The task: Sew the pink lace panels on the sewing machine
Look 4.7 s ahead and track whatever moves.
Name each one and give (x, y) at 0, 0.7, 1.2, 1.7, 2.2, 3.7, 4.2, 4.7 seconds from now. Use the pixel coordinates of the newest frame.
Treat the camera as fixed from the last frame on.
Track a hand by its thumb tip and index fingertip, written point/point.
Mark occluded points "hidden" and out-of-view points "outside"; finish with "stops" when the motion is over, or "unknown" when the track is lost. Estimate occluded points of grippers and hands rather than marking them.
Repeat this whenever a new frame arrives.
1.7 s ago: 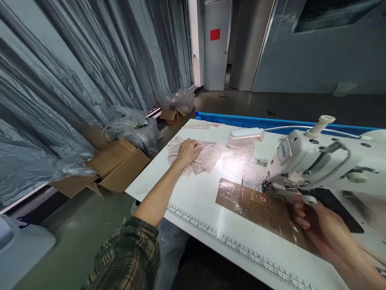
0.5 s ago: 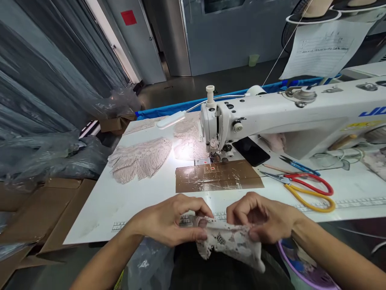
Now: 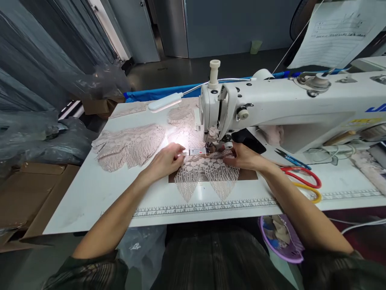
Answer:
pink lace panel: (206, 171) (210, 167) (199, 172) (192, 173) stops
left hand: (182, 156)/(185, 154) (205, 185)/(201, 165) (193, 155)/(194, 165) (191, 167)/(188, 157) (190, 167)/(186, 154) (190, 168)/(184, 153) (190, 167)/(182, 150) (187, 161)/(184, 151)
right hand: (225, 160)/(220, 153) (225, 152)/(225, 149) (205, 164)/(207, 157) (212, 160)/(207, 157) (209, 167)/(201, 160) (214, 175)/(202, 173) stops

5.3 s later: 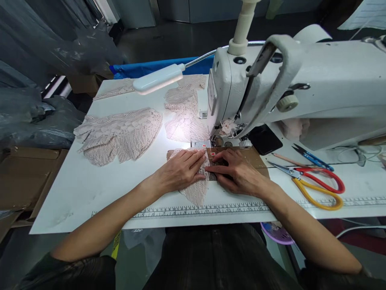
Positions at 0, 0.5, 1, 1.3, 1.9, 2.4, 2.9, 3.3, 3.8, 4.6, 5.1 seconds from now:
pink lace panel: (196, 175) (197, 176) (203, 167) (203, 166) (203, 165) (204, 166) (203, 162) (205, 158) (204, 153) (204, 156) (204, 151)
left hand: (205, 179)/(207, 161) (205, 173)/(207, 156) (211, 161)/(212, 148) (208, 162)/(210, 148) (208, 161)/(212, 146) (210, 162)/(211, 151) (210, 163)/(212, 154) (211, 157)/(212, 146) (210, 154)/(210, 141) (206, 164)/(202, 168) (207, 162)/(208, 160)
right hand: (217, 176)/(205, 173) (216, 176)/(205, 172) (221, 165)/(211, 161) (220, 166)/(211, 161) (220, 165)/(211, 161) (219, 167)/(211, 161) (219, 164)/(211, 157) (220, 158)/(212, 150) (226, 156)/(217, 147) (216, 173)/(211, 162) (222, 165)/(210, 158)

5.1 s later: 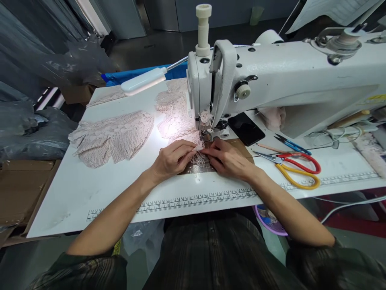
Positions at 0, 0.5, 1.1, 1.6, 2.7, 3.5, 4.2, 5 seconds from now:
pink lace panel: (192, 145) (190, 146) (189, 147) (188, 146) (187, 142) (188, 140) (189, 138) (188, 134)
left hand: (195, 154)/(196, 153) (199, 161)/(200, 161) (199, 161)/(200, 162) (199, 165)/(199, 166) (197, 165)/(199, 163) (199, 162)/(201, 154) (199, 159)/(201, 147) (200, 157)/(200, 143)
right hand: (210, 157)/(199, 152) (211, 168)/(199, 167) (212, 167)/(200, 165) (215, 156)/(201, 152) (212, 156)/(202, 149) (210, 152)/(201, 145) (211, 152)/(201, 146) (217, 144)/(216, 149)

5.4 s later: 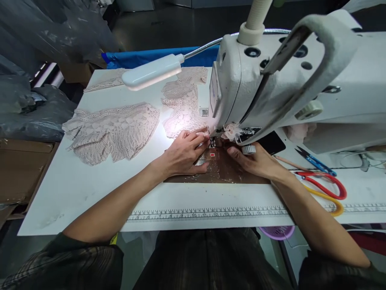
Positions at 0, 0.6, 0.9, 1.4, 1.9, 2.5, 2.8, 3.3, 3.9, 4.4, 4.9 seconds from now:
pink lace panel: (197, 135) (196, 132) (198, 135) (192, 126) stops
pink lace panel: hidden hidden hidden hidden (112, 135) (113, 138) (177, 191) (174, 181) outside (49, 221) (188, 271)
pink lace panel: hidden hidden hidden hidden hidden hidden (157, 156) (159, 158) (162, 160) (133, 134) (138, 132)
folded pink lace panel: (182, 122) (182, 122) (181, 116) (184, 93) (181, 92) stops
left hand: (209, 163)/(209, 147) (204, 153)/(209, 143) (201, 127)/(200, 125) (196, 119)/(193, 101) (144, 131)/(138, 126) (144, 139)/(146, 147) (190, 178)/(190, 172) (171, 166)/(185, 162) unknown
right hand: (227, 149)/(223, 150) (229, 149)/(225, 149) (226, 154)/(221, 146) (224, 156)/(218, 144) (223, 156)/(219, 144) (224, 155)/(220, 144) (223, 160)/(220, 155) (198, 184)/(190, 158) (168, 170)/(174, 177) (94, 218)/(99, 156) outside/(226, 270)

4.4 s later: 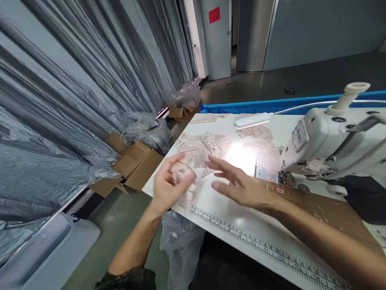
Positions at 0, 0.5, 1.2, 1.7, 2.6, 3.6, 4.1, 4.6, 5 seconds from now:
pink lace panel: (184, 179) (271, 243) (282, 202) (289, 204) (261, 199) (261, 197) (260, 198) stops
left hand: (195, 175)/(186, 157) (260, 207)/(265, 192) (263, 193)/(269, 185) (265, 208)/(276, 192) (263, 189)/(251, 166) (261, 196)/(251, 169) (263, 200)/(255, 171) (260, 197)/(254, 173) (262, 200)/(255, 172)
right hand: (210, 184)/(207, 156) outside/(305, 286) (304, 193)/(311, 197) (309, 190)/(311, 191) (289, 200)/(275, 185) (288, 202)/(275, 188) (286, 202)/(272, 190) (289, 206)/(273, 199) (285, 202)/(271, 189)

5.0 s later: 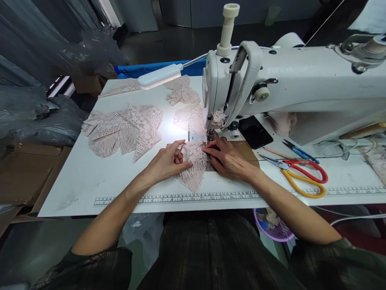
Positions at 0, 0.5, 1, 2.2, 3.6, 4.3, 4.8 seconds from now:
pink lace panel: (193, 165) (195, 164) (193, 164) (194, 166) (199, 158) (199, 157) (200, 153)
left hand: (194, 165)/(187, 141) (193, 164)/(187, 143) (193, 164)/(187, 143) (197, 157)/(202, 152) (203, 153)/(208, 142) (205, 154)/(208, 150) (204, 155)/(206, 145)
right hand: (211, 158)/(201, 151) (220, 151)/(208, 145) (215, 166)/(202, 165) (215, 167)/(203, 165) (215, 159)/(205, 156) (216, 158)/(205, 155) (216, 154)/(206, 150)

